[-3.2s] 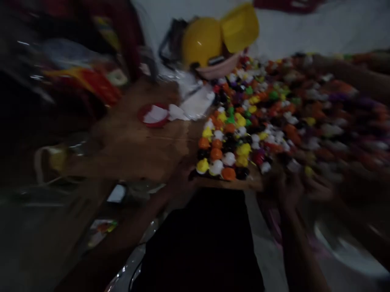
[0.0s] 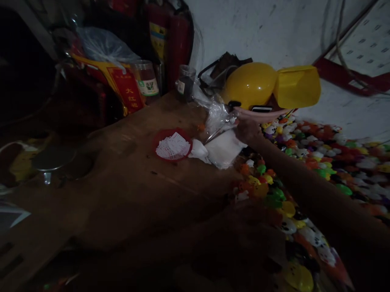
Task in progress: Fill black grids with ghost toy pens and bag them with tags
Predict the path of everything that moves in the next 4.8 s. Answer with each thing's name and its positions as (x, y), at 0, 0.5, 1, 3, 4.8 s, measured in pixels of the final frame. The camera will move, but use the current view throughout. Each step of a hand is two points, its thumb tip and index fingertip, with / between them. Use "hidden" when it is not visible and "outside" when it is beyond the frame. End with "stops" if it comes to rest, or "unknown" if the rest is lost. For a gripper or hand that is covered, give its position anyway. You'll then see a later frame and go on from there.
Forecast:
clear plastic bag: (224, 144) (234, 140) (246, 135) hidden outside
white paper tag with red print: (277, 246) (276, 247) (273, 246) (268, 246) (268, 246)
left hand: (267, 286)/(275, 259) (265, 275)/(267, 257) (273, 282)/(267, 253) outside unknown

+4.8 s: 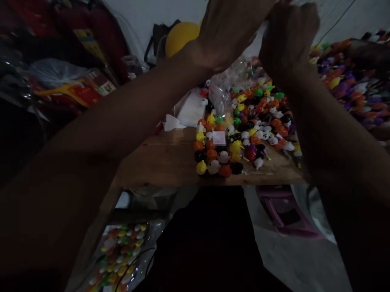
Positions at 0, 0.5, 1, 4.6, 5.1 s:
clear plastic bag: (235, 73) (221, 97) (222, 105) (213, 105) (217, 102)
left hand: (248, 9)/outside (190, 97)/(189, 94) unknown
right hand: (268, 13)/(275, 3) (251, 106)/(252, 103) (248, 98)/(249, 105) (221, 130)/(220, 133) (217, 131)/(217, 131)

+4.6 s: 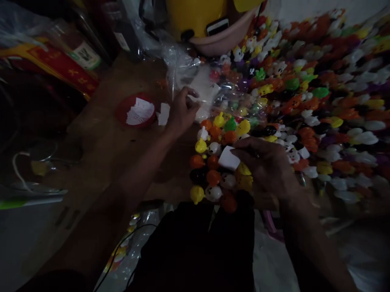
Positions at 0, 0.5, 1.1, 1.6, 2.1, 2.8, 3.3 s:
clear plastic bag: (225, 99) (234, 102) (243, 106) (235, 106) (243, 104) (239, 104) (249, 106)
white paper tag with red print: (229, 158) (222, 156) (220, 156) (230, 143) (223, 157) (223, 153) (225, 152)
left hand: (203, 102)/(198, 98) (222, 133)/(227, 122) (220, 127)/(220, 132) (221, 121)/(226, 127) (221, 144)/(226, 130) (221, 144)/(223, 131) (226, 143)/(219, 132)
right hand: (232, 149)/(230, 151) (225, 142)/(225, 140) (230, 166)/(222, 155) (239, 144)/(226, 147) (231, 143)/(227, 144) (260, 133)/(254, 135) (290, 121)/(277, 127)

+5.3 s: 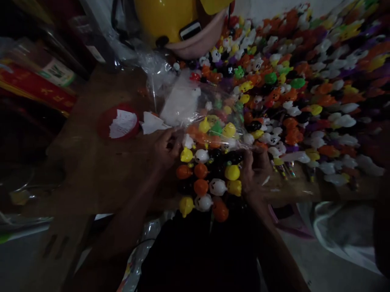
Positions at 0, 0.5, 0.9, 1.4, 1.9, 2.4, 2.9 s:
clear plastic bag: (208, 114) (206, 111) (203, 108) (200, 104) (197, 109) (208, 110) (209, 116)
white paper tag with red print: (274, 152) (294, 165) (258, 159) (204, 151) (206, 140) (208, 142) (206, 146)
right hand: (247, 148)/(242, 148) (291, 167)/(293, 159) unknown

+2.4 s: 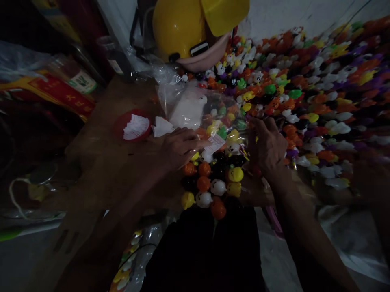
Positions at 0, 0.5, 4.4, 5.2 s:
black grid filled with colorful toy pens: (213, 169) (213, 169) (216, 245) (220, 253)
clear plastic bag: (214, 116) (215, 121) (219, 185) (226, 198)
white paper tag with red print: (214, 144) (211, 149) (206, 229) (215, 237)
left hand: (198, 143)/(208, 143) (186, 151)/(183, 152) (176, 239)/(176, 231) (173, 278)/(172, 279)
right hand: (248, 131)/(246, 122) (245, 161)/(242, 153) (249, 249)/(243, 241) outside

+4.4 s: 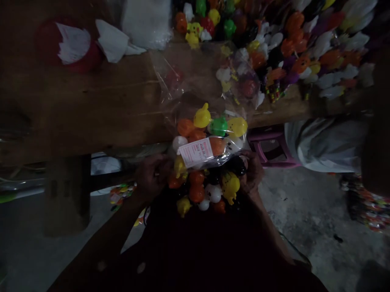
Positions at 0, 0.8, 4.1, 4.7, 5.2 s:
black grid filled with colorful toy pens: (207, 161) (211, 163) (134, 80) (69, 221) outside
clear plastic bag: (206, 105) (215, 114) (128, 72) (66, 220) outside
white paper tag with red print: (197, 152) (206, 154) (88, 33) hidden hidden
left hand: (169, 165)/(169, 160) (169, 187)/(170, 189) unknown
right hand: (240, 159)/(234, 156) (239, 198)/(235, 198) (172, 123)/(182, 127) unknown

